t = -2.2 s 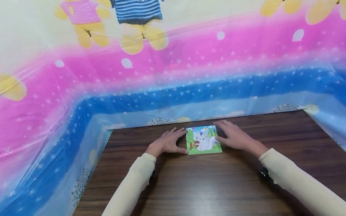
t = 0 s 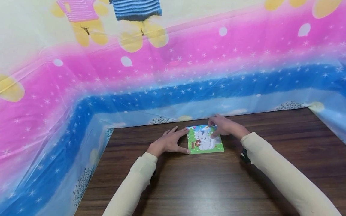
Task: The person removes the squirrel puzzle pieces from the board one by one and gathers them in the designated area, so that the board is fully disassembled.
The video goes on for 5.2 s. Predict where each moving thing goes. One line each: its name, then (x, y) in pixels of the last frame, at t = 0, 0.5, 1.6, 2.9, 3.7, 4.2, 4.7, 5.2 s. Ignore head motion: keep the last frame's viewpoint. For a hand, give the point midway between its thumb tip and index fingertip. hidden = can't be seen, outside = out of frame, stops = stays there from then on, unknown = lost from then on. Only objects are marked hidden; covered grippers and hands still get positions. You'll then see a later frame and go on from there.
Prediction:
green and blue corner puzzle piece: (213, 129) (213, 129) (213, 129) (213, 129) (213, 129) (216, 129) (238, 127) (250, 126)
right hand: (205, 131) (205, 130) (205, 128) (206, 128) (206, 127) (212, 126) (232, 125) (243, 125)

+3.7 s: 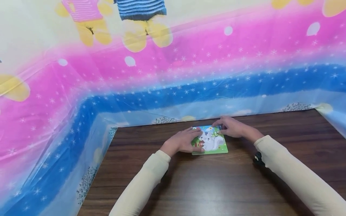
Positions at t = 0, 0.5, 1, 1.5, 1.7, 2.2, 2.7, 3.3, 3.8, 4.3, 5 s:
green and blue corner puzzle piece: (217, 130) (220, 130) (242, 128) (255, 128) stops
right hand: (210, 128) (216, 127) (236, 126) (247, 126) (248, 126) (245, 123) (222, 126) (204, 131) (200, 132) stops

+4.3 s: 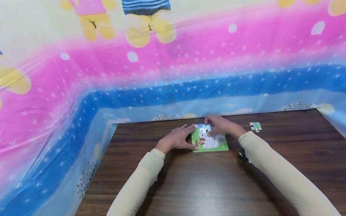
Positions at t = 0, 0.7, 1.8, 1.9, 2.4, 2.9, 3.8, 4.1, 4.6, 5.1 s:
blue sky edge puzzle piece: (206, 128) (206, 128) (218, 125) (224, 123) (241, 125) stops
right hand: (202, 129) (202, 128) (212, 123) (218, 122) (235, 124) (234, 126) (209, 128) (199, 129) (194, 131) (194, 130)

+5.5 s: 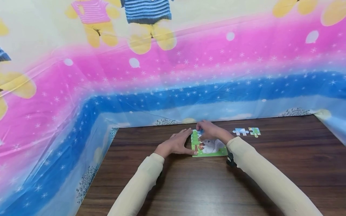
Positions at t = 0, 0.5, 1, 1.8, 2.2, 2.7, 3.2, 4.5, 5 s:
green treetop corner puzzle piece: (197, 134) (197, 134) (196, 133) (220, 125) (226, 130) (226, 132) hidden (227, 131) (227, 131)
right hand: (194, 134) (195, 132) (193, 132) (215, 124) (221, 129) (221, 131) (209, 132) (205, 143) (205, 143)

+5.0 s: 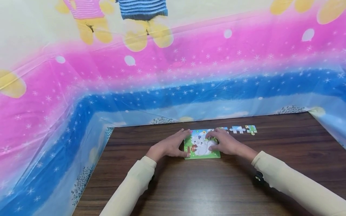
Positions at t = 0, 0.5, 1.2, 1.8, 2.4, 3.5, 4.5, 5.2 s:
green and white squirrel tail puzzle piece: (211, 142) (211, 142) (211, 141) (211, 140) (211, 139) (256, 140) stops
left hand: (187, 142) (192, 147) (191, 146) (191, 146) (191, 146) (191, 146) (189, 142) (184, 142)
right hand: (202, 141) (202, 141) (204, 141) (204, 141) (206, 138) (250, 138) (244, 135) (212, 136)

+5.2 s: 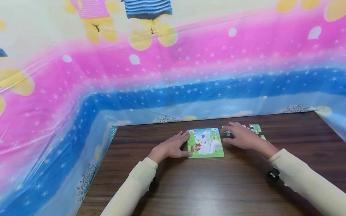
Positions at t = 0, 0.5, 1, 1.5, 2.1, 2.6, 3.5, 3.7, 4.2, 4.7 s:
white squirrel face puzzle piece: (205, 142) (205, 142) (205, 142) (204, 142) (204, 141) (204, 141) (241, 141) (246, 142) (244, 141) (246, 139)
right hand: (216, 135) (200, 140) (198, 140) (198, 139) (200, 139) (199, 139) (234, 137) (237, 137) (235, 136) (206, 138)

